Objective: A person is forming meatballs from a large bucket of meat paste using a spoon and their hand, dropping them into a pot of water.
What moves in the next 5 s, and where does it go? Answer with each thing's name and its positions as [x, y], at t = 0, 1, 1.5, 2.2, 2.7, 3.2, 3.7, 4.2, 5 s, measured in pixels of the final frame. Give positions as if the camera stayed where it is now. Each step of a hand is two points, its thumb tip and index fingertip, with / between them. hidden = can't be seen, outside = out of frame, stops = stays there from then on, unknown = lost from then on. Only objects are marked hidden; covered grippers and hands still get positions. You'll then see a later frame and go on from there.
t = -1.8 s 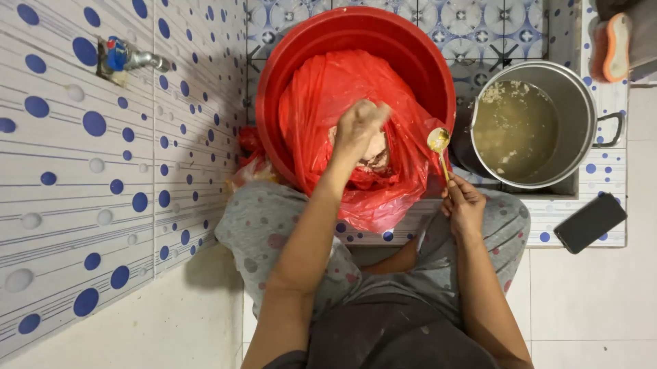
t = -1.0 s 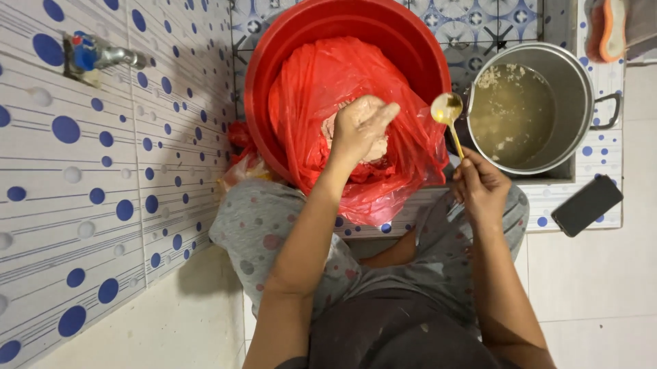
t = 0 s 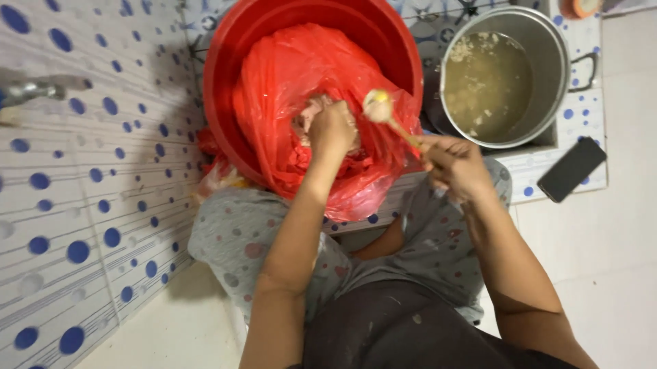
gold metal spoon: [395, 125] [382, 145] [400, 125] [413, 112] [413, 111] [413, 111] [415, 109] [396, 98] [397, 131]
handful of pink meat paste: [339, 118] [344, 109] [319, 103] [338, 110] [333, 110] [334, 110] [332, 115] [339, 112] [344, 122]
left hand: [348, 125]/[346, 119] [365, 97]/[358, 90] [347, 95]/[332, 98] [371, 115]/[359, 106] [359, 103]/[354, 105] [367, 106]/[353, 116] [358, 115]/[344, 124] [369, 117]/[357, 103] [356, 127]/[354, 123]
right hand: [427, 150]/[416, 138] [409, 160]/[400, 157] [430, 149]/[421, 143] [428, 139]/[422, 131] [428, 138]/[424, 129] [428, 138]/[423, 130] [432, 138]/[427, 129] [430, 135]/[417, 121] [430, 156]/[419, 144]

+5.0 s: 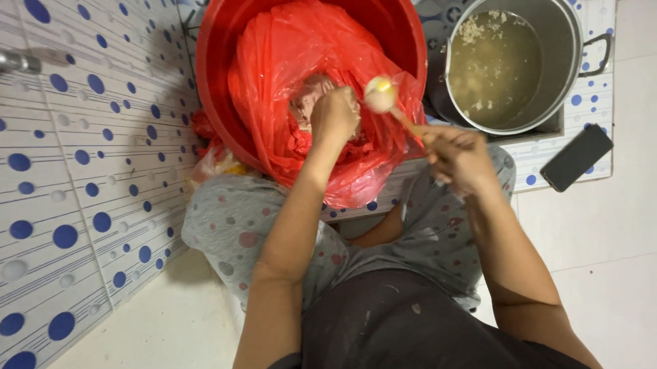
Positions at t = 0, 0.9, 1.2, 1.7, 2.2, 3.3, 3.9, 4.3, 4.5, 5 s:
gold metal spoon: [398, 114] hidden hidden hidden hidden [376, 132] [379, 129] [382, 129] [380, 128] [386, 130]
handful of pink meat paste: [344, 105] [345, 89] [343, 91] [343, 91] [341, 89] [352, 100] [351, 95] [353, 97] stops
left hand: [356, 110]/[354, 106] [360, 95]/[351, 102] [360, 96]/[349, 103] [360, 94]/[351, 103] [359, 94]/[348, 103] [331, 82]/[368, 87] [364, 101]/[370, 85] [371, 101]/[372, 93] [346, 84]/[363, 97] [374, 111]/[376, 97]
right hand: [432, 140]/[421, 128] [614, 268]/[620, 264] [631, 271]/[639, 268] [590, 212]/[597, 209] [615, 221]/[624, 218] [410, 154]/[402, 157] [412, 151]/[403, 153] [414, 150]/[405, 151] stops

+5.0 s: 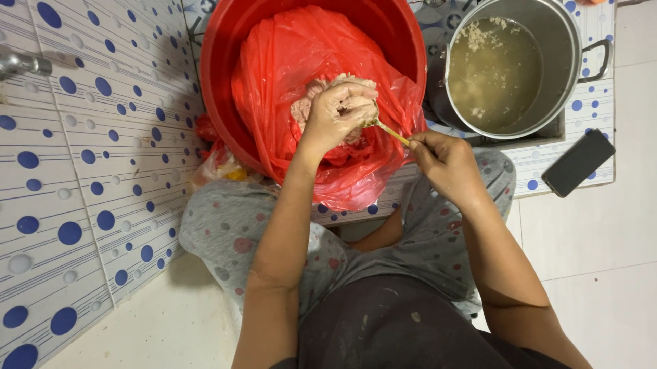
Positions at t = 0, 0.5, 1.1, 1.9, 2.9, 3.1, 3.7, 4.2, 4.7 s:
gold metal spoon: [385, 128] [387, 128] [419, 99] [386, 73] [388, 60] [422, 59] [410, 85] [408, 87] [425, 67]
handful of pink meat paste: [354, 100] [358, 102] [340, 93] [345, 105] [345, 105] [331, 92] stops
left hand: [373, 109]/[375, 95] [384, 123]/[376, 90] [361, 96]/[354, 80] [370, 104]/[359, 105] [367, 97]/[359, 104] [361, 92]/[344, 85] [354, 99]/[342, 94] [352, 83]/[350, 90] [366, 93]/[348, 97]
right hand: [416, 148]/[407, 148] [415, 147]/[408, 147] [450, 135]/[444, 135] [384, 128]/[389, 115] [393, 118]/[390, 113] [414, 113]/[420, 90] [412, 124]/[416, 124] [405, 125]/[415, 128] [438, 107]/[429, 109]

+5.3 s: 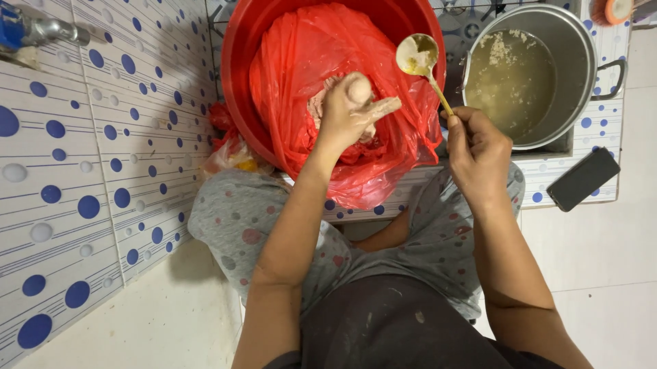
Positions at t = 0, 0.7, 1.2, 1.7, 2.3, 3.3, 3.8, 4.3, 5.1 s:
gold metal spoon: [429, 75] [395, 90] [434, 112] [500, 98] [418, 123] [435, 101] [434, 105] [436, 104] [435, 89]
handful of pink meat paste: [355, 98] [356, 104] [354, 107] [361, 105] [365, 94] [345, 90] [357, 92] [352, 96] [362, 97]
pale pink meatball: [358, 89] [360, 95] [418, 95] hidden hidden hidden hidden hidden hidden
left hand: [399, 102]/[374, 100] [388, 92]/[370, 115] [365, 118]/[365, 112] [369, 109]/[366, 112] [387, 104]/[381, 90] [372, 89]/[355, 86] [390, 97]/[380, 91] [375, 78]/[374, 100] [394, 103]/[379, 86]
right hand: [455, 118]/[442, 115] [433, 128]/[422, 118] [464, 141]/[459, 140] [518, 115]/[512, 110] [453, 143]/[447, 134] [460, 130]/[453, 126] [455, 135]/[449, 131] [456, 134]/[450, 129] [461, 129]/[456, 118]

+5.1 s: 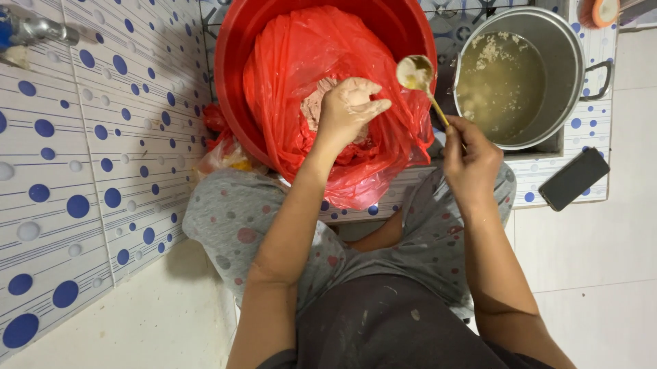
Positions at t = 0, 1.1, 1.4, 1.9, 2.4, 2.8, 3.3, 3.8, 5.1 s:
gold metal spoon: [427, 90] [502, 95] [496, 98] [491, 85] [495, 90] [495, 95] [408, 130] [391, 160] [416, 132]
handful of pink meat paste: [356, 97] [341, 111] [342, 116] [343, 124] [345, 132] [344, 103] [329, 99] [331, 95] [344, 89]
pale pink meatball: [356, 97] [492, 82] hidden hidden hidden hidden hidden hidden hidden
left hand: [387, 104]/[372, 87] [355, 117]/[344, 112] [365, 129]/[356, 123] [368, 140]/[365, 138] [358, 118]/[352, 112] [344, 77]/[346, 82] [345, 85]/[334, 77] [321, 71]/[341, 81] [366, 80]/[362, 81]
right hand: [453, 129]/[447, 119] [520, 123]/[518, 117] [508, 121]/[507, 114] [504, 114]/[498, 107] [507, 122]/[503, 115] [504, 127]/[500, 121] [440, 159]/[429, 146] [414, 173]/[407, 170] [445, 163]/[438, 152]

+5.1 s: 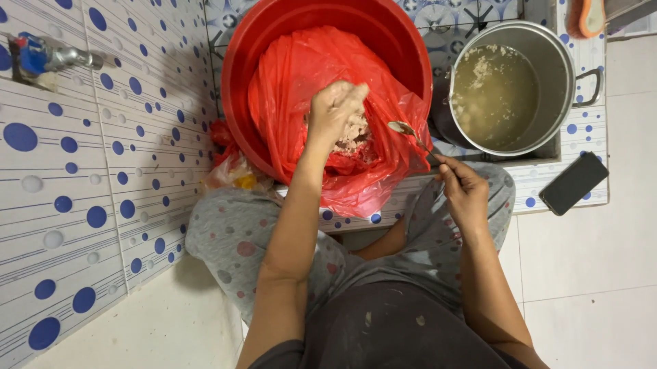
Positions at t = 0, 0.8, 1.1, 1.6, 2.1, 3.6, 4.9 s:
gold metal spoon: [415, 138] [414, 97] [385, 85] [380, 122] [496, 109] [500, 103] [492, 96]
handful of pink meat paste: [344, 99] [346, 93] [344, 105] [336, 112] hidden [354, 105] [343, 100]
pale pink meatball: hidden hidden [346, 94] [363, 111] [486, 101] hidden hidden
left hand: [365, 90]/[361, 91] [378, 100]/[365, 86] [369, 103]/[364, 103] [354, 117]/[354, 111] [341, 137]/[331, 127] [351, 84]/[348, 93] [370, 106]/[358, 103]
right hand: [444, 167]/[437, 157] [447, 136]/[437, 124] [424, 119]/[411, 106] [412, 141]/[405, 137] [511, 130]/[505, 123] [502, 135]/[505, 126] [499, 126]/[498, 119]

